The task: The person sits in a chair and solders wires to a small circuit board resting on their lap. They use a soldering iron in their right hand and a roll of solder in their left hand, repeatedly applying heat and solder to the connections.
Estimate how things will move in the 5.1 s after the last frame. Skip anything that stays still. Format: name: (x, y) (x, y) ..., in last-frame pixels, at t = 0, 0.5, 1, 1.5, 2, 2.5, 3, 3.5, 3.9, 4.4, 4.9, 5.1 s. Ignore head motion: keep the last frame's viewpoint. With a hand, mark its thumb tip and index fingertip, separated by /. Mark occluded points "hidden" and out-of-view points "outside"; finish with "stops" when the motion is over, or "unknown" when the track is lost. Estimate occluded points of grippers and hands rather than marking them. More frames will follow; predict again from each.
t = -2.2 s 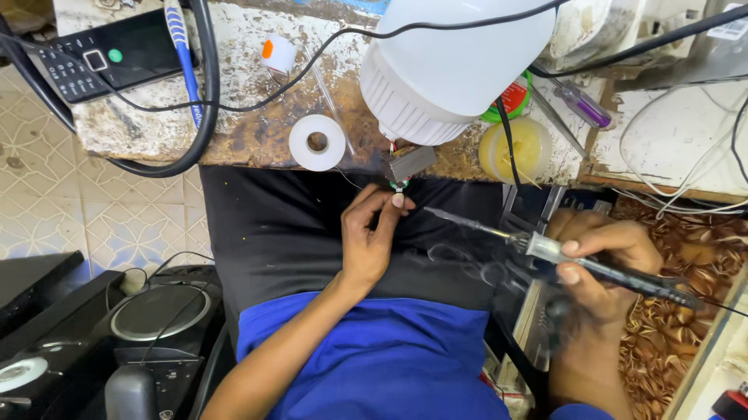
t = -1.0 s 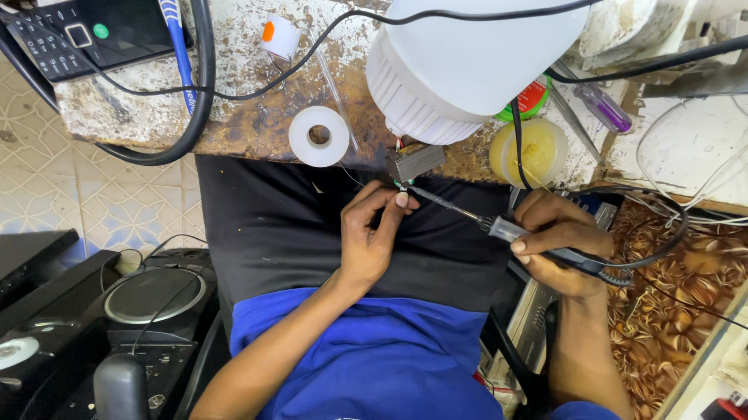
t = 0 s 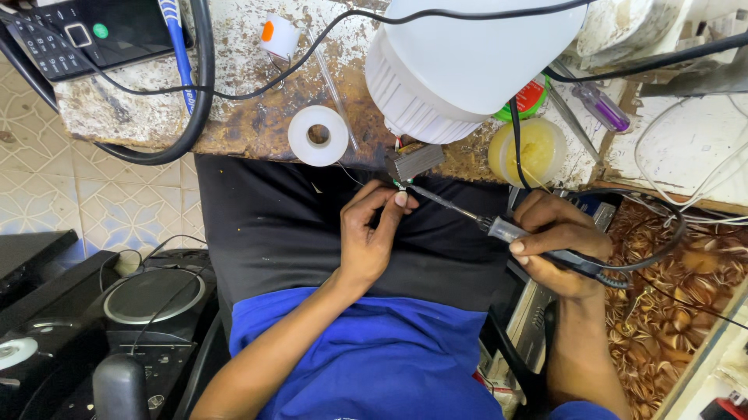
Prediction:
soldering iron: (514, 236) (514, 238) (554, 252) (512, 200) (376, 198) (319, 177) (323, 164) (319, 176) (317, 190) (319, 191) (321, 197) (321, 198)
left hand: (401, 193)/(414, 207) (402, 195)/(415, 208) (398, 195)/(412, 209) (395, 198)/(408, 209) (392, 201)/(404, 212) stops
right hand: (519, 254)/(515, 249) (518, 255)/(513, 251) (579, 277)/(580, 250) (553, 206)/(546, 182) (339, 210)/(361, 196) (295, 208)/(315, 187) (301, 199)/(315, 180) (300, 210)/(310, 189) (293, 221)/(312, 198) (297, 222)/(315, 199) (290, 229)/(318, 202) (288, 232)/(319, 203)

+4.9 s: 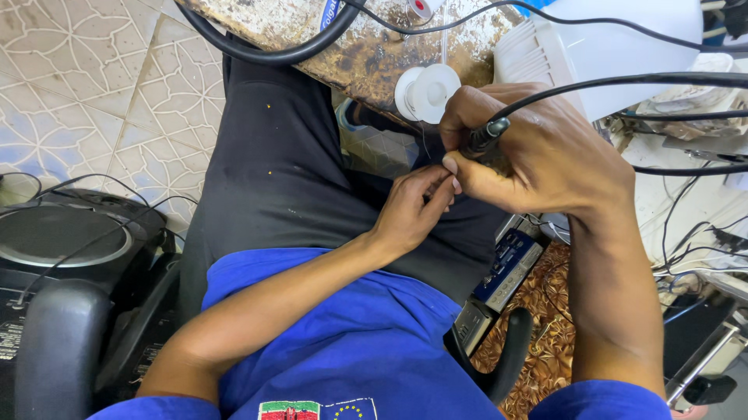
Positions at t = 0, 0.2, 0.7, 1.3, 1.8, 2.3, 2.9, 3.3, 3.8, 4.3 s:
soldering iron: (483, 139) (486, 139) (489, 135) (524, 144) (531, 139) (539, 140) (575, 175) (584, 173) (578, 166) (577, 163)
right hand: (445, 160)/(458, 147) (448, 161)/(460, 147) (449, 156)/(461, 144) (483, 146)/(500, 139) (493, 133)/(509, 131) (500, 134)/(518, 131) (599, 163)/(625, 163) (619, 162)/(625, 166) (609, 156)/(612, 158) (608, 150)/(614, 153)

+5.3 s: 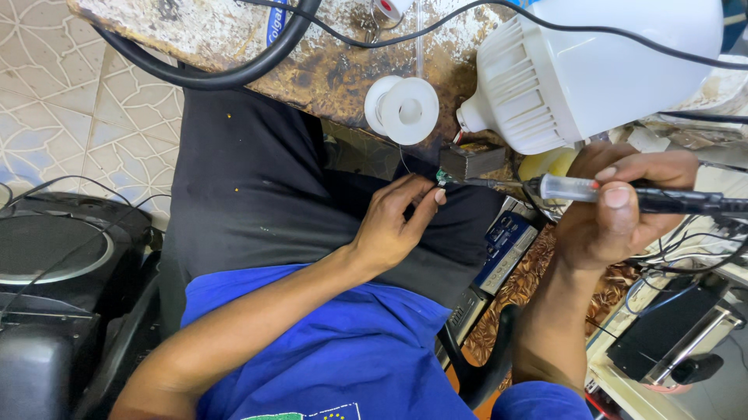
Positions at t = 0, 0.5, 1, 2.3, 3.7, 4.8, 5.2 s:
soldering iron: (577, 190) (560, 201) (659, 344) (650, 398) (636, 352) (575, 297) (583, 302)
small green circuit board: (443, 177) (442, 179) (445, 183) hidden (457, 173) (459, 167) (463, 177)
gray metal block: (473, 161) (473, 161) (473, 161) (544, 156) stops
left hand: (439, 194)/(439, 203) (437, 194)/(436, 205) (432, 206)/(430, 210) (521, 170)/(539, 140) (445, 192)/(447, 186) (443, 187)/(441, 183) (419, 190)/(410, 194)
right hand: (614, 182)/(618, 179) (572, 196)/(601, 186) (725, 407)/(679, 372) outside/(666, 415) (685, 399)/(653, 365) (603, 325)/(605, 310) (615, 332)/(609, 314)

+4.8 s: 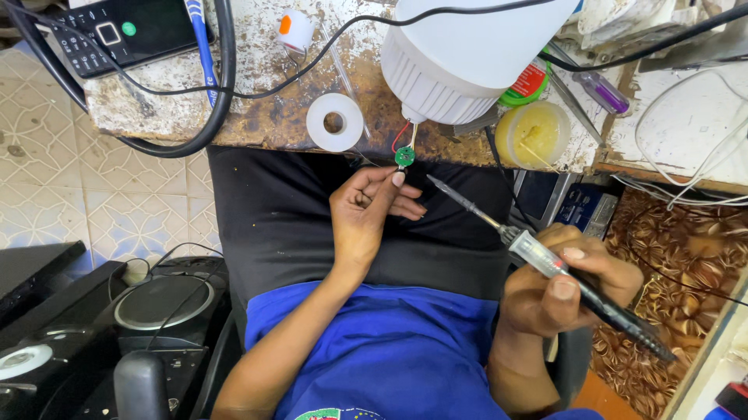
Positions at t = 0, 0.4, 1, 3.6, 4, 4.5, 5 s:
soldering iron: (538, 255) (546, 259) (609, 247) hidden hidden hidden hidden
gray metal block: (475, 123) (475, 123) (475, 123) (475, 123) (464, 119) (456, 137) (410, 144)
left hand: (399, 178)/(402, 175) (370, 187)/(366, 193) (408, 181)/(412, 196) (402, 181)/(406, 201) stops
right hand: (566, 279)/(581, 263) (578, 284)/(587, 267) (557, 292)/(583, 286) outside/(708, 184) (471, 143)/(480, 109) (449, 156)/(459, 127) (415, 158)/(419, 131)

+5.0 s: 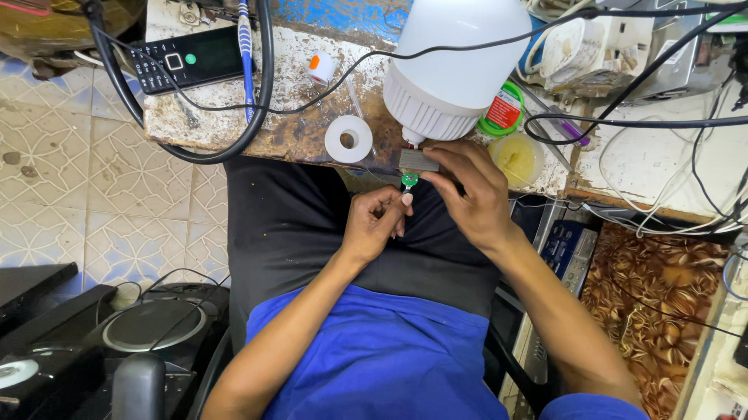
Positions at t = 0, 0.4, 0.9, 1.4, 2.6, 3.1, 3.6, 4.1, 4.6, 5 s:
soldering iron: hidden hidden hidden hidden hidden hidden outside (559, 262) (527, 232) (519, 219)
white solder spool: (348, 139) (348, 139) (348, 139) (351, 139) (346, 224) (326, 236) (337, 228) (359, 223) (367, 219) (372, 215)
left hand: (409, 198)/(412, 217) (410, 199)/(415, 218) (355, 182)/(322, 160) (351, 152)/(337, 135) (381, 246)/(374, 220) (354, 253)/(364, 233) (376, 239)/(372, 234) (402, 206)/(390, 202) (403, 200)/(394, 199) (404, 197)/(396, 197)
right hand: (423, 170)/(427, 147) (423, 173)/(426, 147) (465, 192)/(467, 175) (469, 225)/(466, 214) outside unknown

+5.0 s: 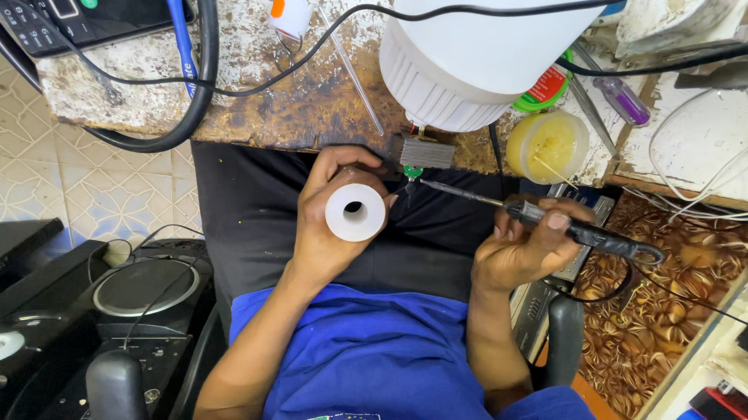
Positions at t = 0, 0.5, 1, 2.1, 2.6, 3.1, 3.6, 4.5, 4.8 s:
right hand: (560, 216)/(552, 215) (556, 213)/(548, 211) (553, 213)/(547, 209) (555, 213)/(548, 210) (552, 214)/(547, 211) (550, 215)/(545, 211) (557, 219)/(550, 214) (546, 212)/(538, 208) (547, 214)/(539, 211)

